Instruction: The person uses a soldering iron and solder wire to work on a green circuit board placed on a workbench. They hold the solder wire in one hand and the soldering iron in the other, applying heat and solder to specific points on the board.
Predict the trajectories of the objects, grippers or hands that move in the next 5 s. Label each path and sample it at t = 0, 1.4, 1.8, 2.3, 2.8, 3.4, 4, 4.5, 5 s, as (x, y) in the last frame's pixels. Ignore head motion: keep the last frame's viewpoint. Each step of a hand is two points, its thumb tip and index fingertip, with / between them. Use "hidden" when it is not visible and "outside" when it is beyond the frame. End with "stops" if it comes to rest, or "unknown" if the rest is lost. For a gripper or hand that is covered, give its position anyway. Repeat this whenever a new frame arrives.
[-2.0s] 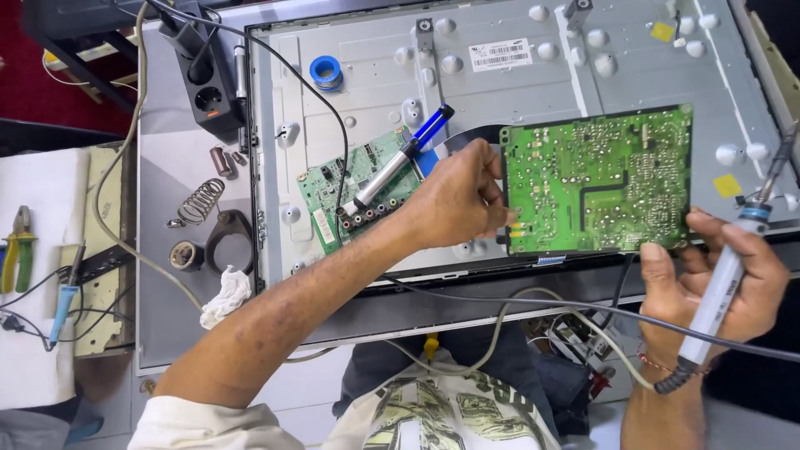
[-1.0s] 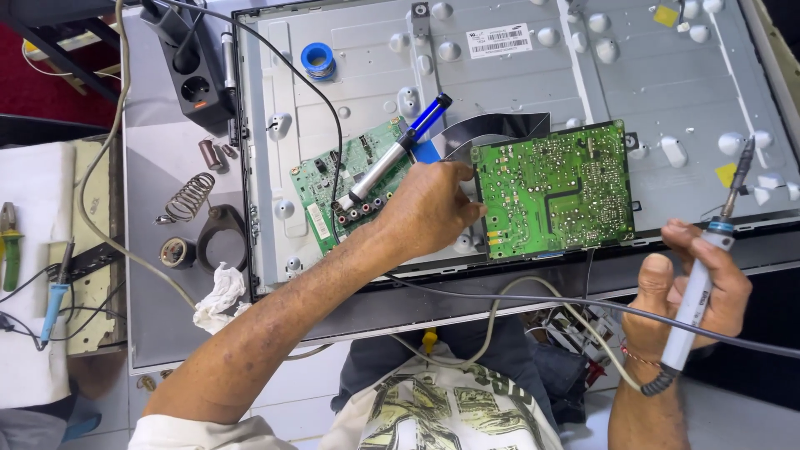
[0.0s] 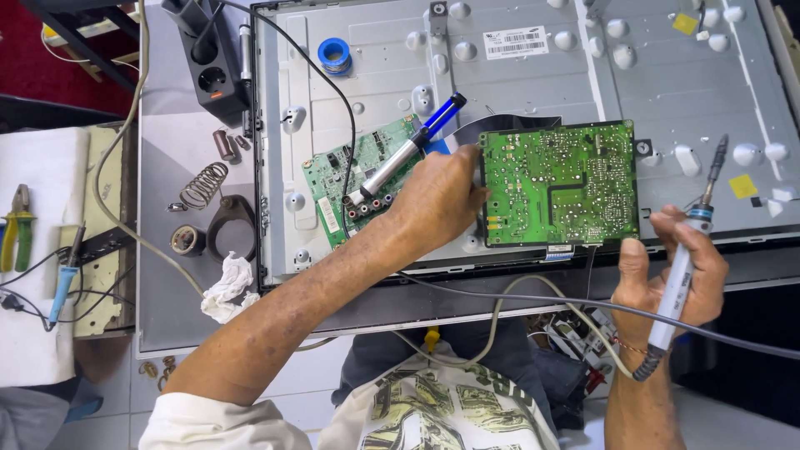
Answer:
square green circuit board with black edging: (559, 185) (555, 186) (618, 205) (690, 233) (680, 222) (583, 175) (565, 186) (566, 178) (554, 181)
grey soldering iron with blue collar: (686, 259) (690, 237) (774, 274) hidden hidden (727, 246) (717, 249) (670, 234) (634, 239)
thin length of solder wire: hidden hidden hidden hidden hidden (485, 127) (510, 137) (500, 129) (492, 143)
left hand: (487, 193)/(476, 175) (479, 239)/(479, 198) (489, 228)/(503, 188) (531, 193)/(522, 182) (522, 182)/(524, 171) (442, 120)/(446, 122) (478, 154)/(499, 123) (468, 153)/(488, 122) (458, 165)/(481, 130)
right hand: (631, 240)/(677, 231) (632, 215)/(686, 207) (712, 253)/(730, 229) (786, 280)/outside (763, 270)/(783, 270) (660, 221)/(732, 219) (658, 220)/(713, 229) (588, 242)/(648, 229) (566, 239)/(620, 222)

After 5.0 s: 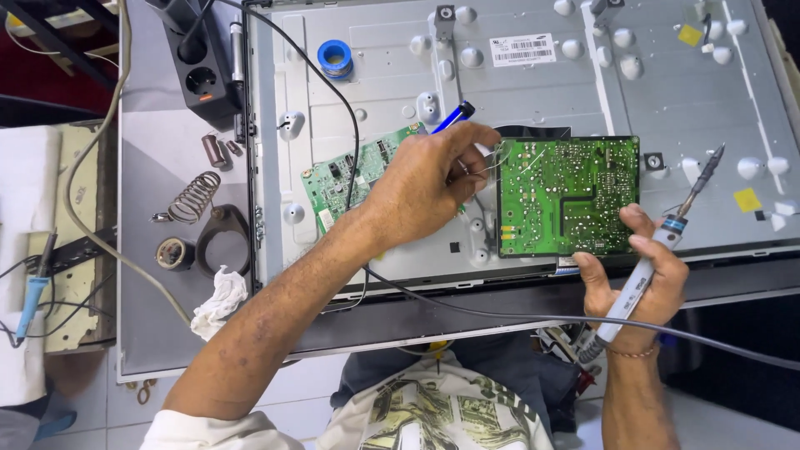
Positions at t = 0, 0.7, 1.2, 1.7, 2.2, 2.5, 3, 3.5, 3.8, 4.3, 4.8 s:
grey soldering iron with blue collar: (651, 260) (626, 228) (673, 272) (703, 285) (702, 312) (722, 320) (716, 322) (715, 332) (706, 346) (721, 355) (766, 393)
thin length of solder wire: (506, 159) (533, 226) (548, 185) (592, 187) (596, 201) (597, 219) (598, 223) (594, 233) (594, 237) (596, 247) (625, 262)
left hand: (470, 181)/(494, 145) (488, 209)/(525, 184) (459, 272)/(436, 176) (425, 392)/(433, 391) (449, 349)/(440, 330) (473, 339)/(469, 321) (465, 371)/(466, 355) (444, 389)/(451, 372) (421, 404)/(441, 372) (433, 406)/(444, 372) outside/(444, 438)
right hand: (578, 258)/(637, 242) (558, 223)/(604, 215) (603, 249)/(658, 270) (633, 256)/(688, 279) (648, 267)/(692, 295) (665, 283)/(709, 315) (655, 285)/(702, 314) (656, 297)/(700, 323) (657, 306)/(695, 330) (666, 306)/(714, 350) (723, 324)/(768, 372)

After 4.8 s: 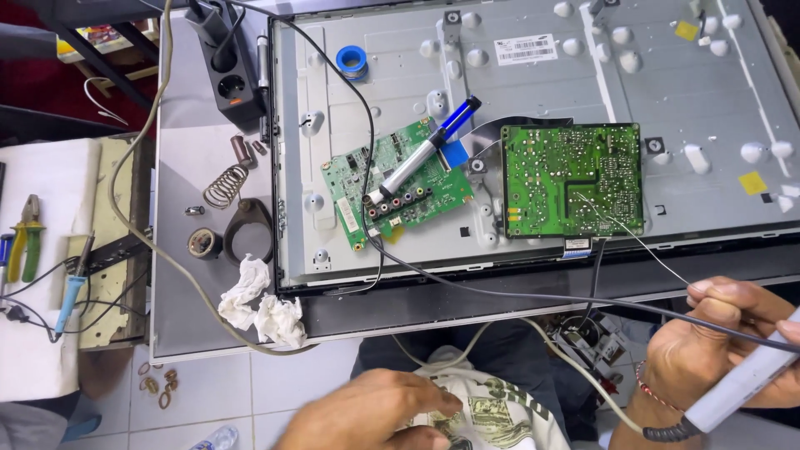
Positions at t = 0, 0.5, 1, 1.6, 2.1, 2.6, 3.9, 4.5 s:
grey soldering iron with blue collar: (775, 350) (777, 252) (702, 235) (726, 277) (684, 313) (667, 310) (652, 303) (652, 302)
thin length of solder wire: (631, 234) (597, 165) (528, 138) (477, 151) (498, 210) (486, 209) stops
left hand: (446, 441)/(459, 408) (593, 228)/(549, 265) (591, 192)/(596, 188) (532, 188)/(525, 190) (520, 212)/(514, 212) (513, 215)/(509, 212) stops
right hand: (730, 287)/(776, 328) (729, 227)/(789, 244) (634, 224)/(702, 233) (707, 294)/(741, 240) (660, 303)/(669, 294) (642, 295)/(655, 289) (621, 288)/(634, 280) (619, 283)/(634, 278)

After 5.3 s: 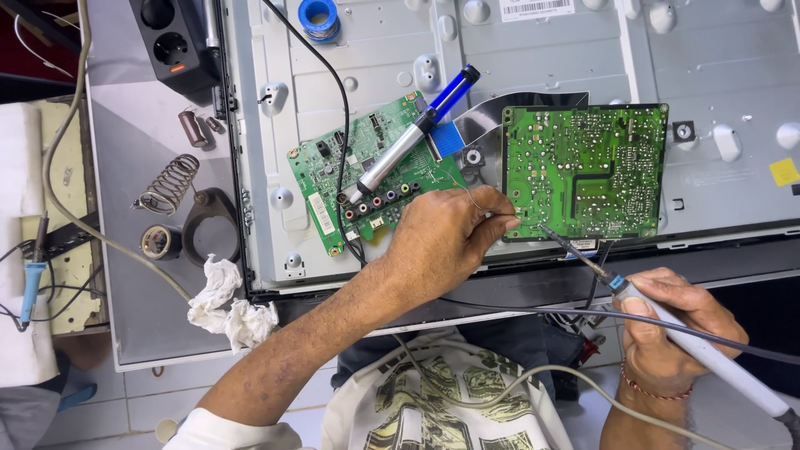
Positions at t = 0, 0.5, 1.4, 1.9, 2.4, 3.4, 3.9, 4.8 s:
grey soldering iron with blue collar: (662, 318) (662, 317) (665, 328) (662, 331) (660, 328) (661, 330) (657, 335) (662, 338)
right hand: (625, 291)/(641, 283) (626, 297)/(645, 290) (634, 306)/(652, 300) (626, 307)/(652, 297) (627, 306)/(643, 293) (629, 318)/(643, 293) (621, 311)/(640, 301) (625, 313)/(646, 310)

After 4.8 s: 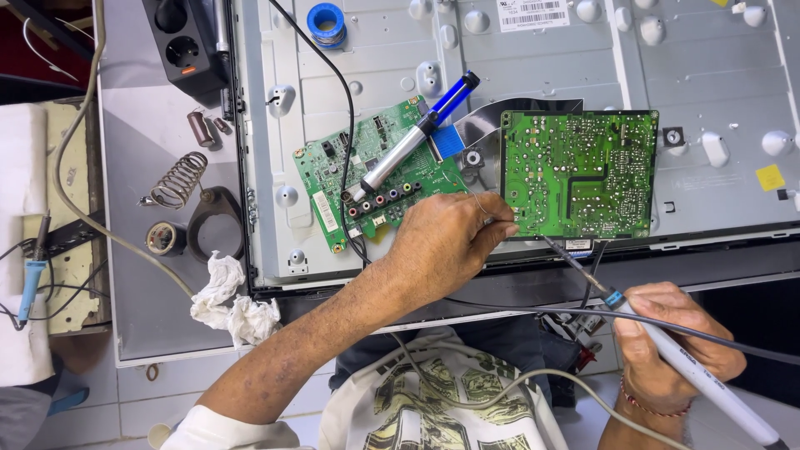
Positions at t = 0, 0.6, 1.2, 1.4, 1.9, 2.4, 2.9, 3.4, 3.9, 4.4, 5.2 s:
grey soldering iron with blue collar: (655, 335) (652, 324) (647, 324) (647, 324) (647, 323) (652, 326) (649, 325) (658, 317) (656, 300) stops
thin length of solder wire: (486, 212) (493, 211) (492, 210) (492, 210) (492, 210) (493, 209) (493, 210) (500, 204) (501, 192) stops
left hand: (510, 224)/(507, 220) (517, 219)/(510, 213) (515, 219)/(509, 213) (515, 219)/(509, 213) (516, 218)/(509, 213) (516, 216)/(507, 210) (517, 217)/(508, 213) (520, 208)/(511, 207) (518, 193)/(510, 195) stops
right hand: (620, 311)/(640, 308) (613, 300)/(635, 289) (609, 299)/(631, 290) (608, 300)/(629, 291) (608, 300)/(629, 289) (613, 303)/(635, 293) (611, 299)/(630, 291) (625, 294)/(648, 288) (624, 284)/(646, 266) (617, 279)/(636, 262) (616, 277)/(635, 261)

